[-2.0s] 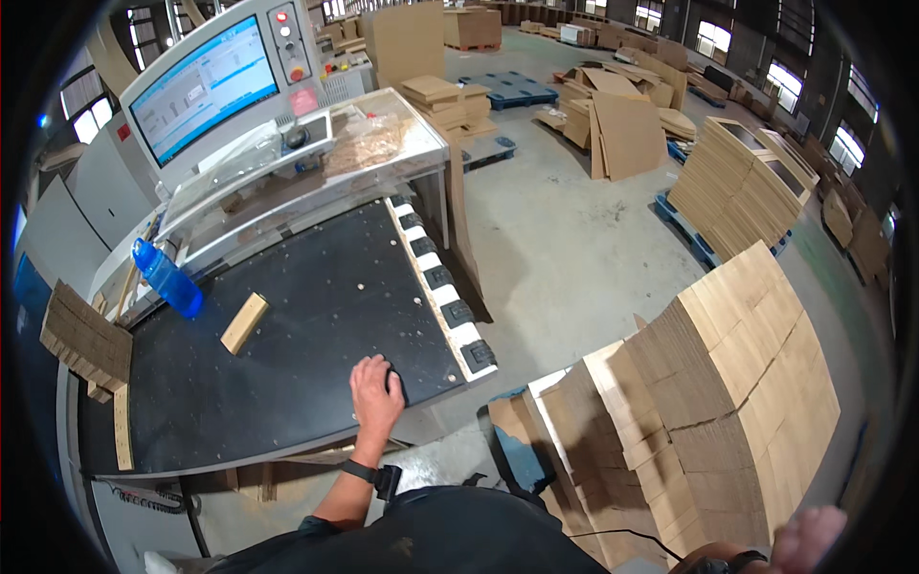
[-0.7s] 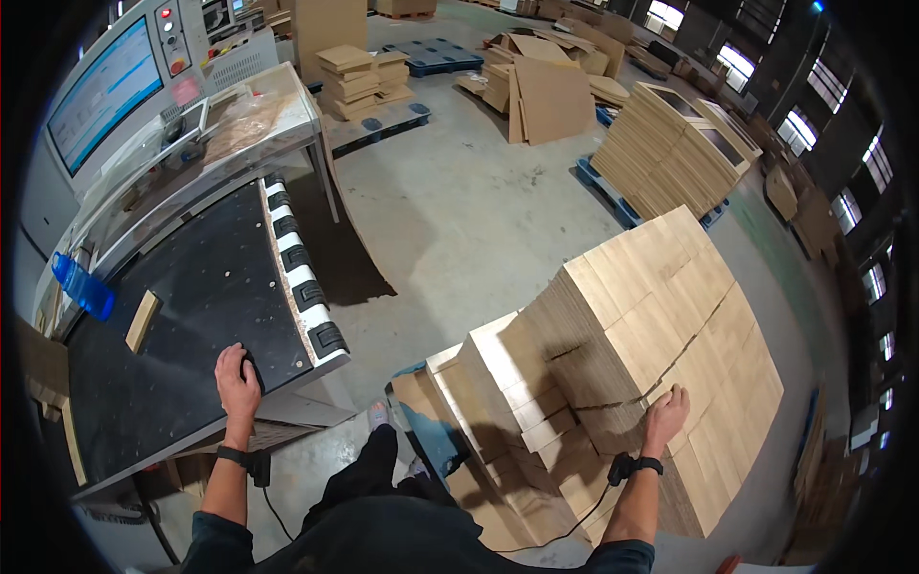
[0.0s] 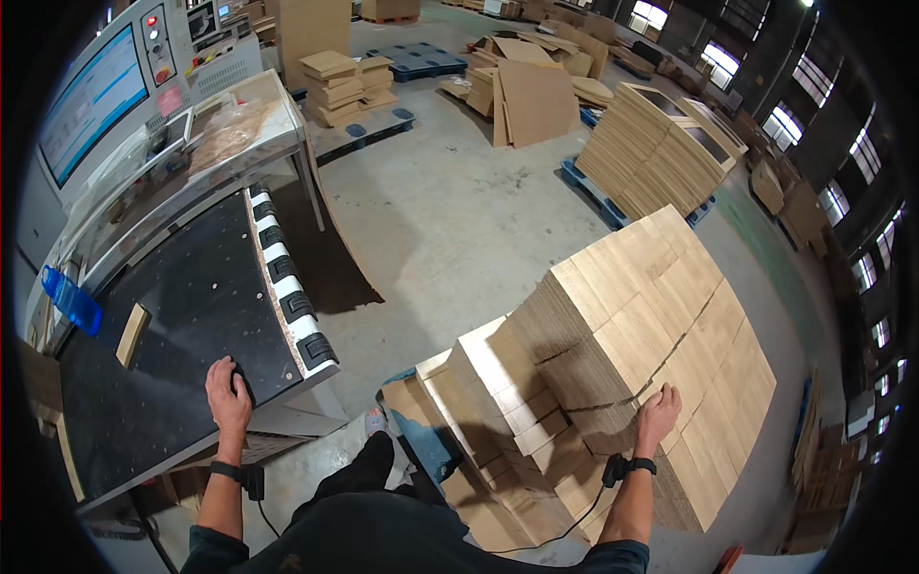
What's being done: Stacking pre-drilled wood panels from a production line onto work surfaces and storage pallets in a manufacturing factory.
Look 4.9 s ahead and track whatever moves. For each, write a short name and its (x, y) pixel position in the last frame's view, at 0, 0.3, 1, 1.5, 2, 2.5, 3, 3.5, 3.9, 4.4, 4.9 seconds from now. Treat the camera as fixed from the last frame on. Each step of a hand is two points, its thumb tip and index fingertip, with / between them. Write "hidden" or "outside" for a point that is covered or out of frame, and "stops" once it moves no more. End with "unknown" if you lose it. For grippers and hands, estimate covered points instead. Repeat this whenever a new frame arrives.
right hand: (661, 394)/(667, 386) (659, 397)/(663, 387) (657, 398)/(660, 389) (659, 400)/(661, 395) (659, 399)/(661, 396) (661, 399)/(663, 394) (659, 390)/(669, 383) (542, 334)/(554, 323) (441, 338)/(450, 327) (357, 385)/(365, 375) (283, 426)/(288, 421)

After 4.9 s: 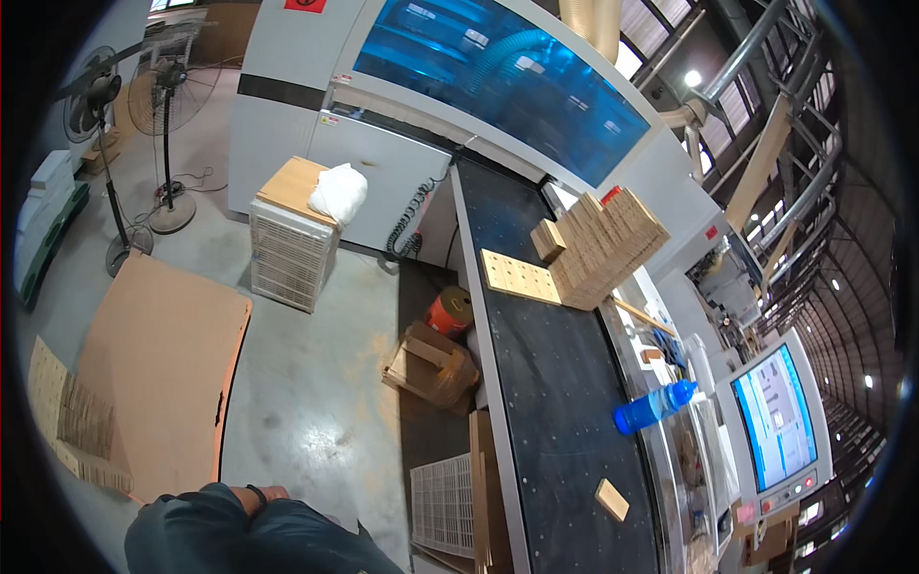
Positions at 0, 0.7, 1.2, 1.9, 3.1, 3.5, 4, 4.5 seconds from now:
left hand: (290, 505)/(289, 507) (306, 447)/(304, 448) (296, 458)/(285, 459) (324, 364)/(321, 367) (294, 352)/(297, 359) (296, 356)/(297, 360) (294, 345)/(296, 349) (298, 342)/(299, 348)
right hand: outside (455, 507)/(449, 508) (427, 441)/(423, 439) (525, 352)/(530, 344) (505, 331)/(510, 328) stops

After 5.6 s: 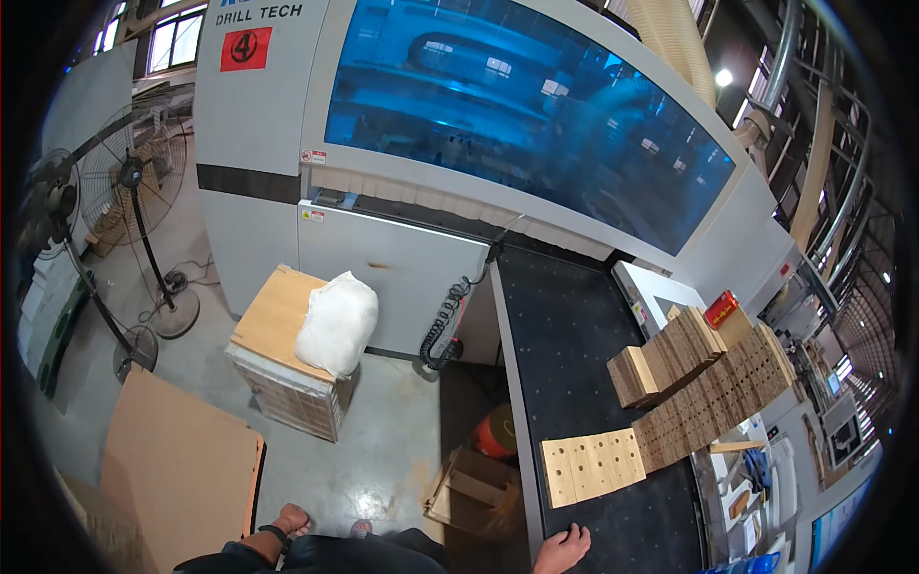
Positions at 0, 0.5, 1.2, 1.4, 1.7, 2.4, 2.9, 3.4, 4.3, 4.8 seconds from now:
left hand: (310, 517)/(312, 523) (308, 512)/(308, 520) (303, 509)/(306, 514) (302, 508)/(304, 513) (301, 510)/(302, 514) (312, 515)/(314, 517) (309, 530)/(312, 530) (315, 521)/(316, 521) (315, 523)/(315, 524) (314, 537)/(316, 543)
right hand: (568, 532)/(576, 525) (566, 534)/(576, 526) (566, 533)/(575, 526) (567, 534)/(576, 527) (563, 534)/(573, 527) (550, 508)/(552, 497) (534, 468)/(534, 459) (554, 479)/(555, 470) (556, 494)/(560, 485) (567, 533)/(579, 520)

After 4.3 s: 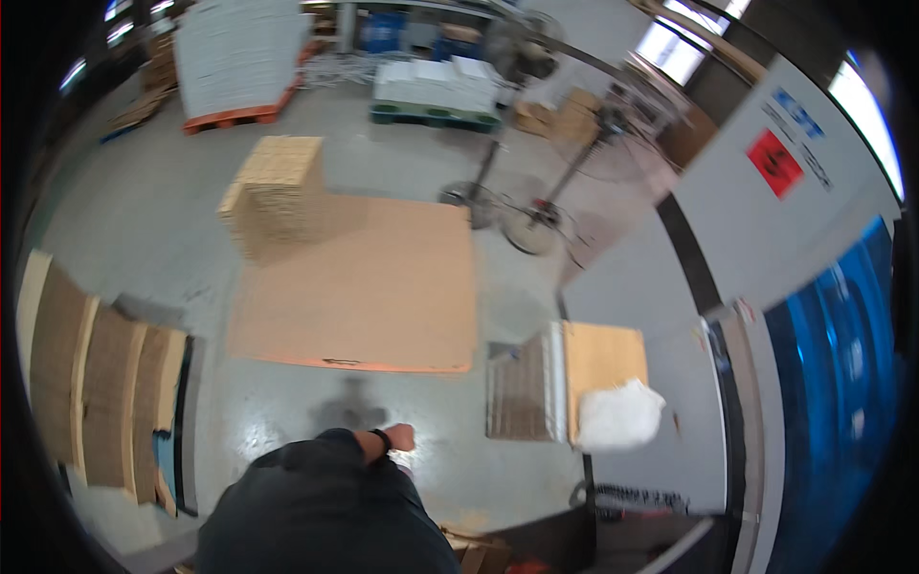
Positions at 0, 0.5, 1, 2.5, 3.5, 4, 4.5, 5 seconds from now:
left hand: (398, 441)/(395, 439) (376, 434)/(370, 437) (388, 434)/(386, 432) (415, 434)/(406, 435) (405, 432)/(398, 433) (403, 430)/(396, 431) (407, 429)/(401, 431) (411, 428)/(405, 432)

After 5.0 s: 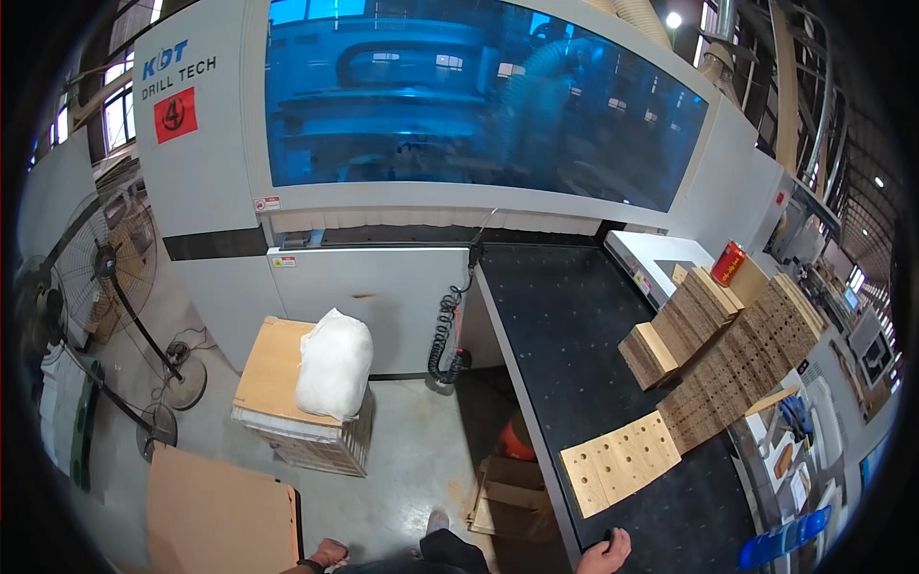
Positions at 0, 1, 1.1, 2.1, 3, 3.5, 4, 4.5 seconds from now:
small wood panel with drilled holes: hidden hidden hidden hidden (637, 297) (637, 297) (624, 296) (578, 317)
left hand: (346, 550)/(351, 555) (362, 427)/(363, 432) (364, 421)/(365, 426) (503, 288)/(507, 289) (525, 280)/(524, 282) (614, 299)/(621, 297) (608, 303)/(613, 300) (565, 323)/(568, 321)
right hand: (606, 541)/(614, 528) (542, 379)/(539, 371) (542, 378)/(538, 370) (553, 388)/(551, 383) (512, 292)/(500, 290) (547, 306)/(542, 304) (545, 306)/(540, 301) (506, 315)/(501, 316)

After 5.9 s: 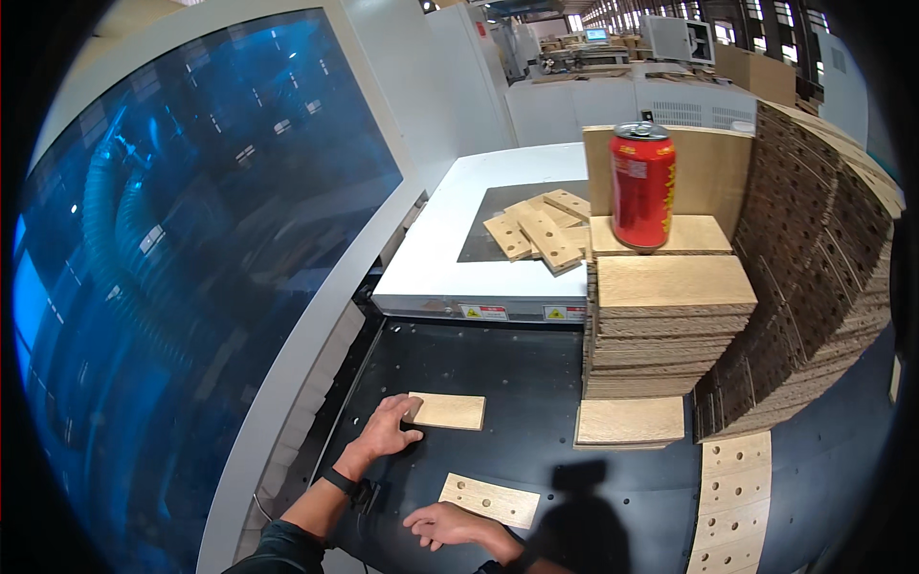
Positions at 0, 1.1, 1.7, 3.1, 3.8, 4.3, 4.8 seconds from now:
small plain wood panel: (445, 410) (405, 321) (394, 320) stops
left hand: (421, 436)/(420, 401) (413, 335)/(407, 332) (416, 337)/(398, 325) stops
right hand: (417, 528)/(407, 525) (423, 530)/(412, 528) (423, 529)/(412, 525) (432, 531)/(421, 527) (439, 539)/(425, 526) (434, 533)/(420, 526) (433, 539)/(414, 528)

